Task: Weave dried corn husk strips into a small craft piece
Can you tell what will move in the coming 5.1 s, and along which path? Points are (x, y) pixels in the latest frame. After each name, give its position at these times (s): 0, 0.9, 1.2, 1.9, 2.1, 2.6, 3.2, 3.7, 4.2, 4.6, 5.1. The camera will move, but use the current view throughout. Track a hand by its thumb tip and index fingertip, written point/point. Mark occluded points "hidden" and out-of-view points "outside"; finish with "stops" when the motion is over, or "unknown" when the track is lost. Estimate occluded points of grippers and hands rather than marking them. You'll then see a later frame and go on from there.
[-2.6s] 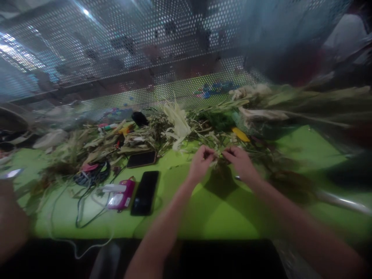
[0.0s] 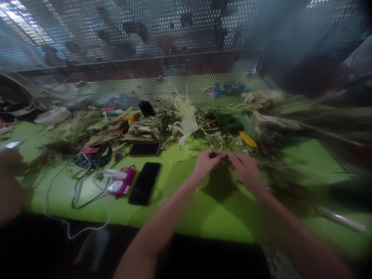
left hand: (224, 156)/(221, 158) (220, 160)/(219, 157) (219, 160)/(220, 154) (221, 162)/(224, 156) (221, 160)/(222, 155) (224, 160)/(221, 155) (221, 160)/(220, 155) (220, 159)/(219, 154) (218, 161)/(220, 156) (219, 156)/(221, 154) (233, 164)/(229, 161)
right hand: (230, 155)/(223, 156) (228, 157)/(224, 152) (227, 158)/(224, 158) (230, 159)/(228, 161) (229, 157)/(228, 158) (228, 158)/(228, 159) (228, 158)/(228, 158) (233, 157)/(233, 158) (239, 154)/(242, 154) stops

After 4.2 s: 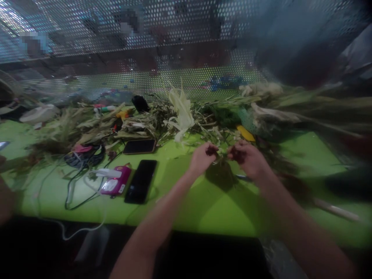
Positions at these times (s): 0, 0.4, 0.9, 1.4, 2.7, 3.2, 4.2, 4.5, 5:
left hand: (216, 156)/(218, 152) (217, 152)/(218, 149) (230, 159)/(227, 157) (223, 155)/(222, 157) (219, 150)/(218, 151) (221, 151)/(219, 151) (223, 152)/(220, 153) (224, 154)/(221, 154) (222, 151)/(219, 151)

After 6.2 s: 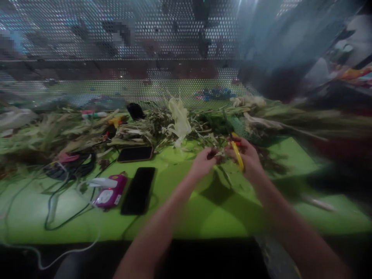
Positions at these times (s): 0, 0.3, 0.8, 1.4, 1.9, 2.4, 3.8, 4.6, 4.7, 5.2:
small woven corn husk piece: (221, 157) (222, 156) (210, 151) (209, 150) (210, 150) (201, 143) (207, 146) (215, 150) (218, 154) (221, 158)
yellow-handled scissors: (235, 147) (233, 149) (227, 150) (224, 153) (226, 152) (226, 158) (227, 157) (234, 149) (234, 150) (234, 152)
left hand: (222, 157)/(219, 156) (220, 153)/(216, 154) (205, 144)/(203, 147) (204, 147)/(203, 148) (206, 146)/(204, 148) (199, 141)/(197, 140) (204, 146)/(201, 145) (209, 149)/(211, 145) (214, 154)/(214, 148) (217, 157)/(215, 157)
right hand: (225, 151)/(229, 140) (226, 155)/(231, 142) (224, 163)/(227, 147) (224, 165)/(223, 151) (228, 159)/(226, 151) (223, 165)/(223, 156) (222, 164)/(221, 158) (225, 155)/(229, 147) stops

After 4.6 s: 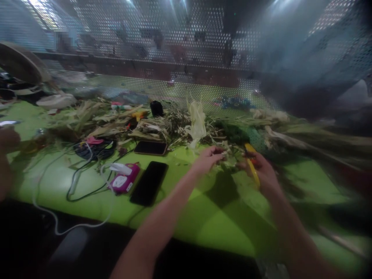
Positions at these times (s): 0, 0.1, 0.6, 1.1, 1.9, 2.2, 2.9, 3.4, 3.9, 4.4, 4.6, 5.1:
small woven corn husk piece: (229, 158) (231, 163) (234, 167) (235, 167) (235, 168) (235, 167) (218, 154) (217, 155) (217, 155) (220, 153) stops
yellow-handled scissors: (249, 160) (249, 161) (248, 163) (246, 163) (247, 162) (249, 163) (237, 170) (237, 172) (238, 171) (245, 164) (246, 163) (241, 166)
left hand: (223, 156)/(225, 152) (227, 162)/(228, 156) (230, 165)/(227, 165) (234, 162)/(231, 162) (232, 170)/(233, 169) (232, 167)/(231, 166) (215, 153)/(215, 152) (215, 155)/(215, 155) (215, 153)/(213, 153) (216, 147)/(213, 149) (216, 147)/(214, 145) (215, 145)/(210, 145)
right hand: (239, 165)/(243, 157) (238, 165)/(243, 156) (237, 165)/(244, 156) (236, 166)/(243, 157) (236, 165)/(246, 156) (238, 164)/(245, 155) (233, 179)/(231, 166) (233, 179)/(232, 168) (233, 177)/(232, 168) (237, 170)/(239, 162) (239, 169)/(240, 160) (234, 172)/(234, 161)

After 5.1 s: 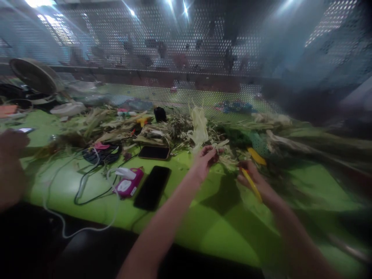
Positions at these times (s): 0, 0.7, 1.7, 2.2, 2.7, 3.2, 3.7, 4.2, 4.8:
small woven corn husk piece: (221, 154) (230, 166) (230, 161) (237, 170) (237, 172) (237, 171) (236, 170) (233, 167) (235, 171)
yellow-handled scissors: (244, 170) (243, 174) (254, 164) (254, 168) (252, 168) (247, 168) (245, 168) (249, 167) (244, 169)
left hand: (217, 150)/(212, 150) (228, 159)/(221, 157) (227, 161)/(224, 157) (234, 170)/(234, 167) (232, 173)/(233, 173) (236, 172)/(234, 170) (234, 172)/(233, 170) (229, 162)/(226, 162) (233, 166)/(230, 165)
right hand: (236, 176)/(237, 165) (237, 176)/(232, 167) (245, 166)/(247, 162) (242, 170)/(248, 159) (240, 170)/(246, 160) (237, 172)/(244, 161) (237, 173)/(242, 162) (239, 169)/(243, 161) (235, 174)/(239, 165)

